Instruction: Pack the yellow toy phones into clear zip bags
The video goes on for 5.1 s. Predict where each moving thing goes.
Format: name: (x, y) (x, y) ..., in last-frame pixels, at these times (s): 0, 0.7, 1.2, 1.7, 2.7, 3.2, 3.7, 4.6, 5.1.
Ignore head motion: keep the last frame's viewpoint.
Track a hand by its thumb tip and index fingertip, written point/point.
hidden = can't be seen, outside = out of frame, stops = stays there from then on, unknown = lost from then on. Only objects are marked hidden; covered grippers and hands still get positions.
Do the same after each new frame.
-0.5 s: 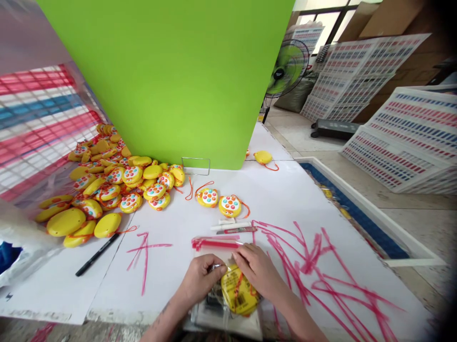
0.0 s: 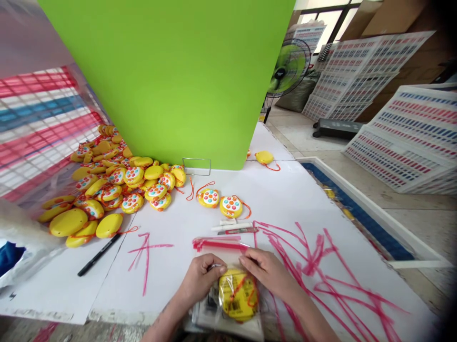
yellow toy phone in clear bag: (238, 294) (306, 192) hidden hidden hidden hidden hidden hidden hidden
yellow toy phone: (231, 206) (231, 206) (225, 206) (238, 208) (228, 229) (226, 231) (231, 244) (227, 292) (228, 292)
left hand: (225, 267)/(225, 272) (226, 269)/(228, 265) (226, 260)/(226, 257) (224, 254)/(224, 256) (237, 272)/(241, 267) (237, 273)/(240, 268) (231, 263)/(233, 264) (227, 255)/(230, 259) (218, 254)/(224, 238)
right hand: (240, 257)/(249, 270) (323, 216)/(323, 209) (223, 214)/(224, 198) (236, 212)/(233, 199) (233, 224)/(233, 216) (232, 223)/(233, 218) (236, 236)/(234, 230) (239, 244)/(228, 238) (237, 243)/(228, 237)

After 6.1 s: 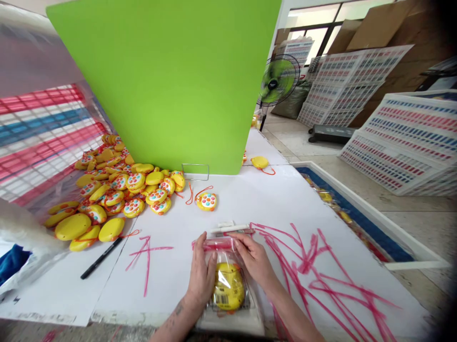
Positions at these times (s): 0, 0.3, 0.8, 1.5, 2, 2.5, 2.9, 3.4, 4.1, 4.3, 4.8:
yellow toy phone: (228, 287) (229, 279) (230, 273) (226, 277) (231, 273) (234, 275) (233, 276) (234, 276) (237, 275) stops
clear zip bag: (229, 280) (229, 272) (229, 269) (226, 276) (230, 269) (234, 271) (232, 272) (233, 272) stops
left hand: (212, 254)/(206, 236) (211, 253)/(198, 232) (214, 249)/(219, 247) (215, 251)/(218, 242) (216, 253)/(222, 247) (216, 252)/(222, 250) (216, 252)/(221, 256) stops
right hand: (235, 241)/(228, 236) (240, 242)/(231, 235) (234, 235)/(225, 227) (214, 244)/(204, 233) (240, 229)/(235, 225) (292, 232)/(289, 223) (249, 243)/(242, 239) (243, 247)/(239, 249) (252, 246)/(246, 243) stops

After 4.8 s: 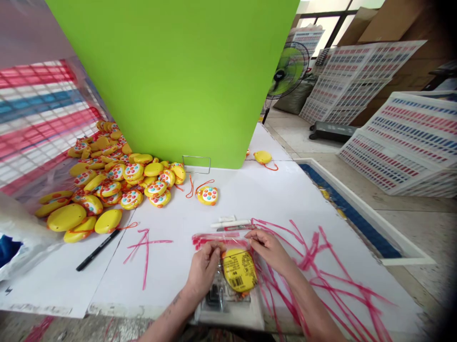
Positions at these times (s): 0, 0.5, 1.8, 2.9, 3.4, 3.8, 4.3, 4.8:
yellow toy phone: (239, 270) (239, 267) (236, 264) (242, 270) (236, 263) (237, 264) (237, 261) (233, 261)
clear zip bag: (236, 270) (235, 266) (233, 262) (237, 269) (233, 263) (233, 263) (233, 260) (231, 259)
left hand: (219, 249)/(224, 251) (216, 246)/(221, 247) (217, 247)/(223, 246) (221, 250)/(226, 246) (212, 247)/(219, 251) (214, 248)/(219, 249) (214, 247)/(217, 247) (211, 244)/(213, 245)
right hand: (251, 242)/(245, 239) (254, 239)/(251, 240) (247, 237)/(244, 240) (252, 242)/(250, 240) (254, 240)/(250, 242) (248, 237)/(246, 236) (249, 237)/(246, 230) (271, 233)/(267, 226)

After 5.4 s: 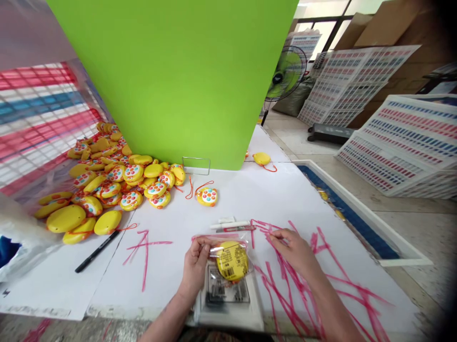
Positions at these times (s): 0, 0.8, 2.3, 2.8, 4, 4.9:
right hand: (271, 237)/(269, 238) (250, 241)/(247, 245) (247, 242)/(245, 237) (248, 242)/(245, 238) (249, 242)/(245, 239) (256, 236)/(254, 234)

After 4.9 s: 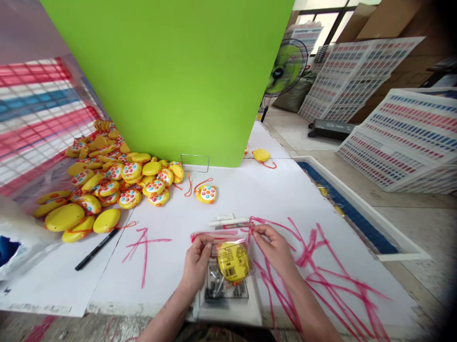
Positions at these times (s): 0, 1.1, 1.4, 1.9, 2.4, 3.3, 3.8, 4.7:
yellow toy phone: (233, 262) (238, 259) (329, 171) hidden hidden hidden hidden hidden
clear zip bag: (231, 262) (233, 259) (327, 173) hidden hidden hidden hidden hidden
yellow toy phone: (207, 194) (207, 194) (207, 194) (207, 194) (204, 198) (246, 233) (229, 251) (225, 258)
right hand: (255, 233)/(253, 231) (252, 231)/(250, 227) (340, 200)/(336, 190) (256, 202)/(257, 193) (202, 208)/(200, 193) (248, 240)/(247, 223) (224, 234)/(215, 230) (238, 236)/(228, 226)

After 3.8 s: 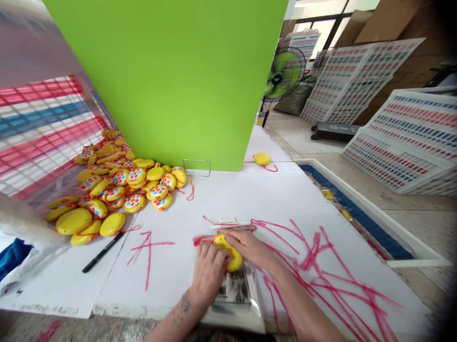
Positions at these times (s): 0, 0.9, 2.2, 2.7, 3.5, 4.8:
yellow toy phone: (230, 253) (226, 260) (233, 278) (235, 272) (234, 276) (236, 279)
clear zip bag: (231, 280) (230, 278) (233, 274) (233, 267) (232, 272) (235, 275)
left hand: (226, 256)/(228, 258) (223, 257)/(227, 261) (217, 246)/(220, 238) (216, 245)/(222, 247) (220, 249)/(225, 246) (220, 249)/(226, 245)
right hand: (225, 236)/(216, 233) (239, 239)/(229, 229) (248, 237)/(236, 231) (242, 236)/(232, 229) (226, 243)/(215, 236) (232, 239)/(224, 235)

